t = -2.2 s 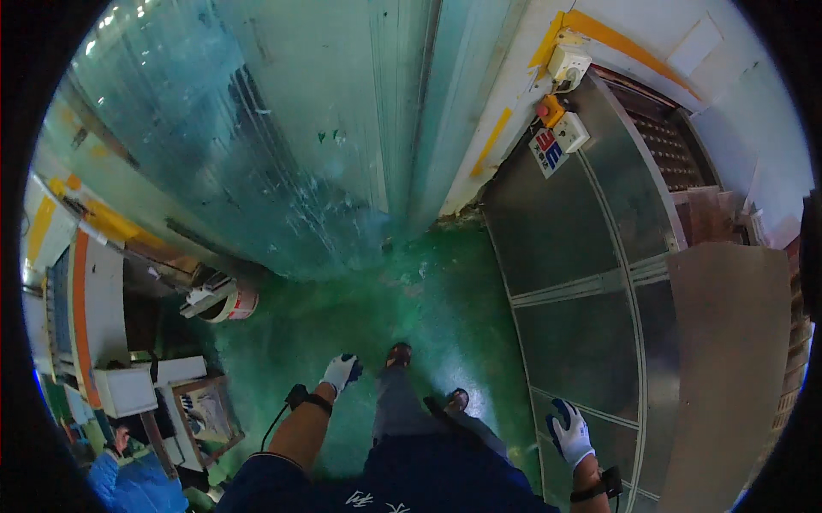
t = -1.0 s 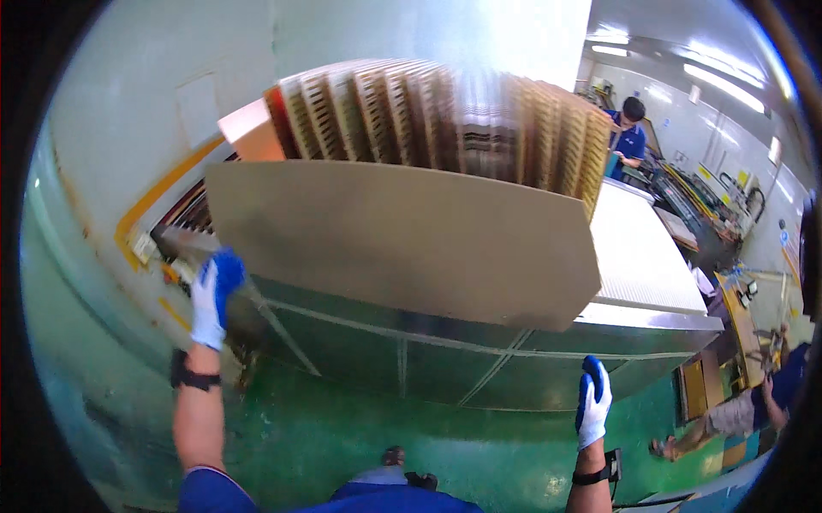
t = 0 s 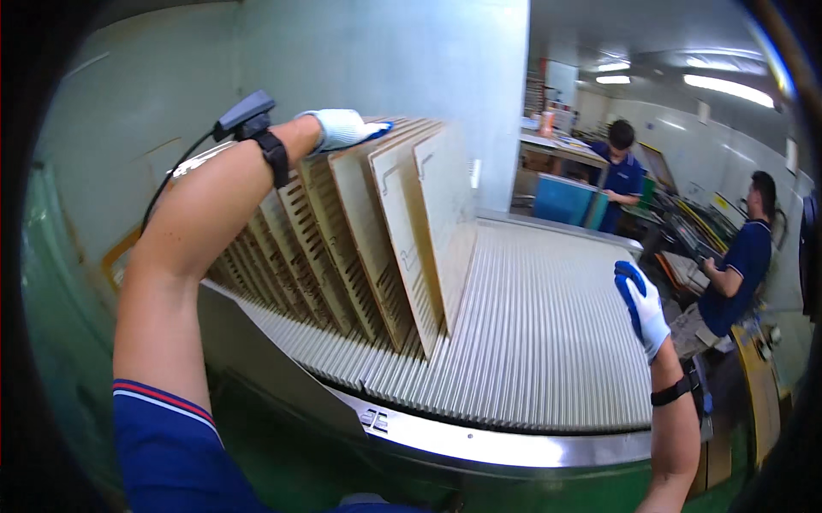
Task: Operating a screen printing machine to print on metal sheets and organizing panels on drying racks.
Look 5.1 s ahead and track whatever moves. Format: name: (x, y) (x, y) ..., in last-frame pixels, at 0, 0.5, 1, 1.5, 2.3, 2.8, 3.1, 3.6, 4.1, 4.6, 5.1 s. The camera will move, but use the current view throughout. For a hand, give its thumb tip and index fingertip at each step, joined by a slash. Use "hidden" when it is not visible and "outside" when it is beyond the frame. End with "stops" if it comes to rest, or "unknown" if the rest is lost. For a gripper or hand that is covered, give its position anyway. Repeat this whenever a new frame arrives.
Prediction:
stack of beige slotted panels: (417, 231) (411, 239) (434, 236) (483, 191) (602, 258) (560, 252) (545, 246) (640, 255) (772, 357) (693, 443) (681, 382)
left hand: (394, 128)/(360, 137) (411, 144)/(388, 154) (424, 199)/(391, 178) (479, 150)/(476, 138) (564, 239)/(550, 222) (516, 233)/(504, 212) (521, 242)/(496, 212) (612, 300)/(594, 283) (779, 317)/(768, 311) (723, 386)/(709, 392) (679, 332)/(671, 344)
right hand: (621, 279)/(618, 267) (429, 124)/(423, 113) (434, 108)/(437, 125) (545, 55)/(537, 28) (635, 177)/(636, 140) (667, 242)/(655, 233) (660, 254)/(651, 250) (736, 268)/(716, 265) unknown

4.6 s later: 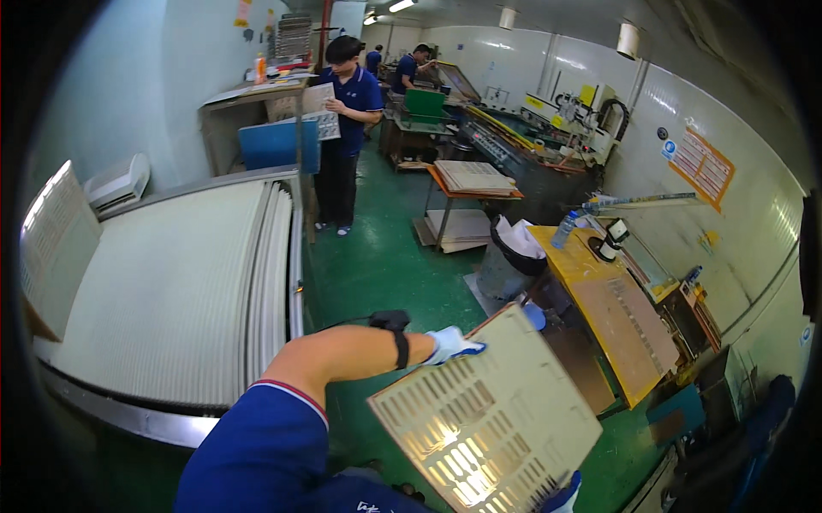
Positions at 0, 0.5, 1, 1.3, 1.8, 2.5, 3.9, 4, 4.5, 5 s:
stack of beige slotted panels: (488, 417) (463, 308) (441, 226) (436, 196) (456, 188) (475, 185) hidden hidden hidden hidden
pair of blue and white gloves: hidden hidden hidden hidden hidden hidden hidden hidden (450, 289) (469, 454)
left hand: (489, 348)/(466, 356) (420, 263)/(414, 280) (387, 206)/(389, 218) (393, 179)/(395, 189) (422, 170)/(421, 181) (436, 156)/(441, 165) (401, 168)/(386, 169) (414, 195)/(405, 198) (473, 289)/(465, 307) (473, 486)/(455, 482)
right hand: (574, 476)/(560, 469) (548, 312)/(528, 313) (491, 211)/(481, 220) (475, 188)/(475, 198) (489, 188)/(490, 196) (485, 186)/(491, 185) (369, 133)/(370, 147) (371, 147)/(376, 165) (449, 289)/(444, 301) (485, 434)/(464, 475)

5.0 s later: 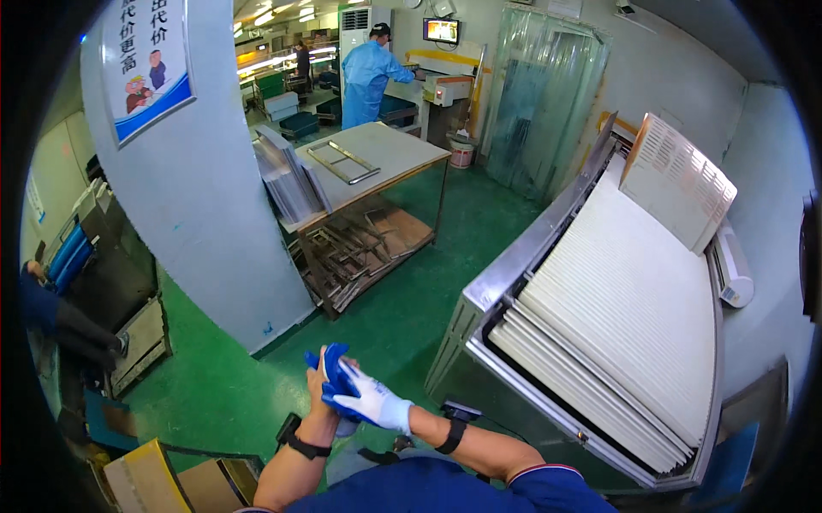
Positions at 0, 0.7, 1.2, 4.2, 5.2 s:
pair of blue and white gloves: (339, 382) (412, 215) (377, 141) hidden hidden
left hand: (325, 351)/(341, 356) (393, 190)/(399, 198) (401, 169)/(399, 171) unknown
right hand: (332, 397)/(338, 357) (489, 286)/(497, 281) (495, 287)/(499, 291) unknown

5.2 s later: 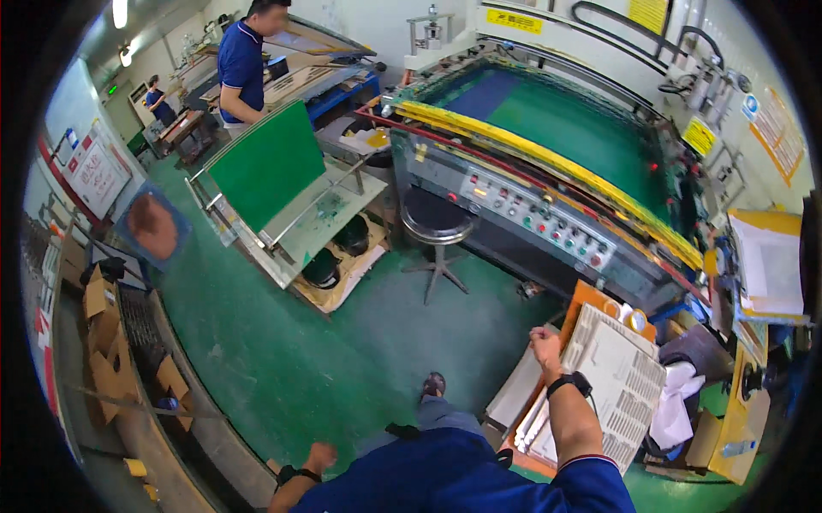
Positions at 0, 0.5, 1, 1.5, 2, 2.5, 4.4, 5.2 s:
single beige slotted panel: (616, 391) (616, 391) (616, 391) (616, 391) (616, 391) (616, 391) (607, 402) (543, 163)
left hand: (339, 444)/(334, 442) (342, 330)/(342, 333) (327, 328)/(325, 333) (359, 295)/(359, 297) (356, 311)/(357, 316) (355, 310)/(355, 312) (580, 313)/(581, 315) (462, 140)/(464, 145)
right hand: (533, 333)/(533, 331) (549, 291)/(553, 291) (547, 270)/(560, 264) (553, 269)/(564, 268) (550, 280)/(560, 277) (504, 330)/(508, 332) (560, 495)/(559, 490) (623, 201)/(619, 206)

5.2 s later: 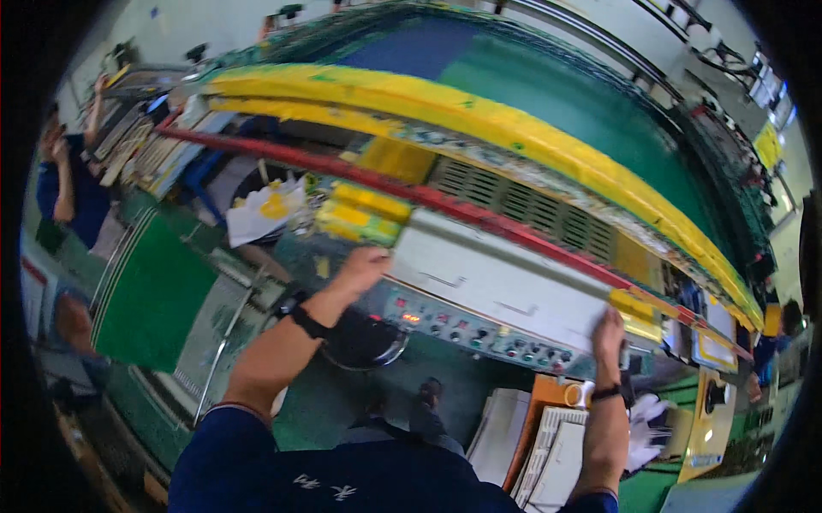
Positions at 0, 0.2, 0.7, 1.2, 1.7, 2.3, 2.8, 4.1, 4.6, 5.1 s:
single beige slotted panel: (503, 256) (499, 236) (498, 234) (497, 232) (511, 219) (507, 220) stops
left hand: (390, 264)/(393, 266) (390, 232)/(391, 224) (366, 217)/(368, 205) (377, 228)/(388, 210) (387, 234)/(386, 228) (433, 262)/(428, 242) (428, 263)/(423, 242) (431, 242)/(424, 222) (419, 314)/(423, 296) (364, 346)/(367, 338)
right hand: (606, 310)/(601, 316) (590, 286)/(591, 277) (581, 277)/(582, 268) (601, 275)/(596, 263) (599, 271)/(604, 258) (596, 272)/(601, 259) (593, 273)/(598, 261) (598, 270)/(599, 263) (601, 314)/(603, 308) (485, 449)/(490, 445)

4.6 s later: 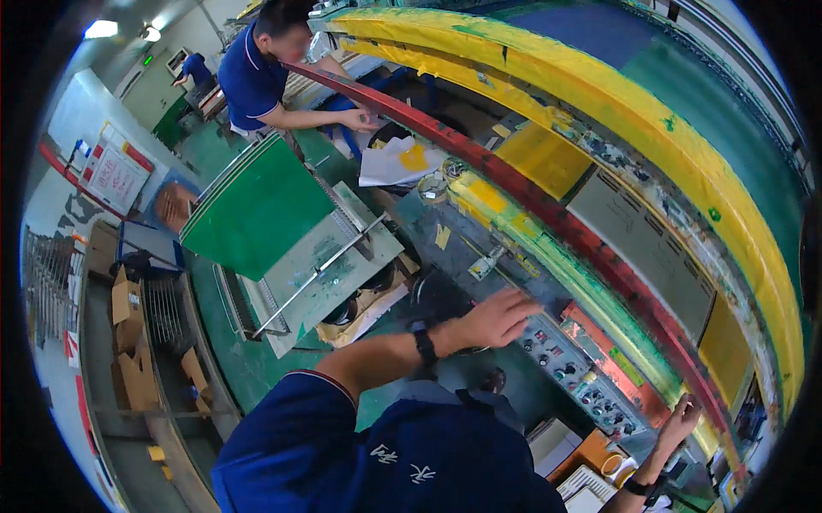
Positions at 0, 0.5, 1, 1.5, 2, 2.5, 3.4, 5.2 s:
white paper sheet: (555, 445) (555, 445) (555, 445) (535, 478) (516, 438) (497, 432) (608, 344) (669, 317)
left hand: (532, 325)/(545, 308) (464, 325)/(471, 318) (472, 312)/(471, 308) (471, 307)/(472, 300) (491, 436)/(484, 435) (461, 397)/(485, 393) (607, 217)/(610, 198) (601, 326)/(624, 313)
right hand: (689, 407)/(694, 402) (511, 476)/(518, 475) (504, 472)/(515, 479) (514, 475)/(514, 477) (471, 451)/(474, 454) (516, 497)/(541, 491) (696, 341)/(702, 335) (624, 406)/(653, 400)

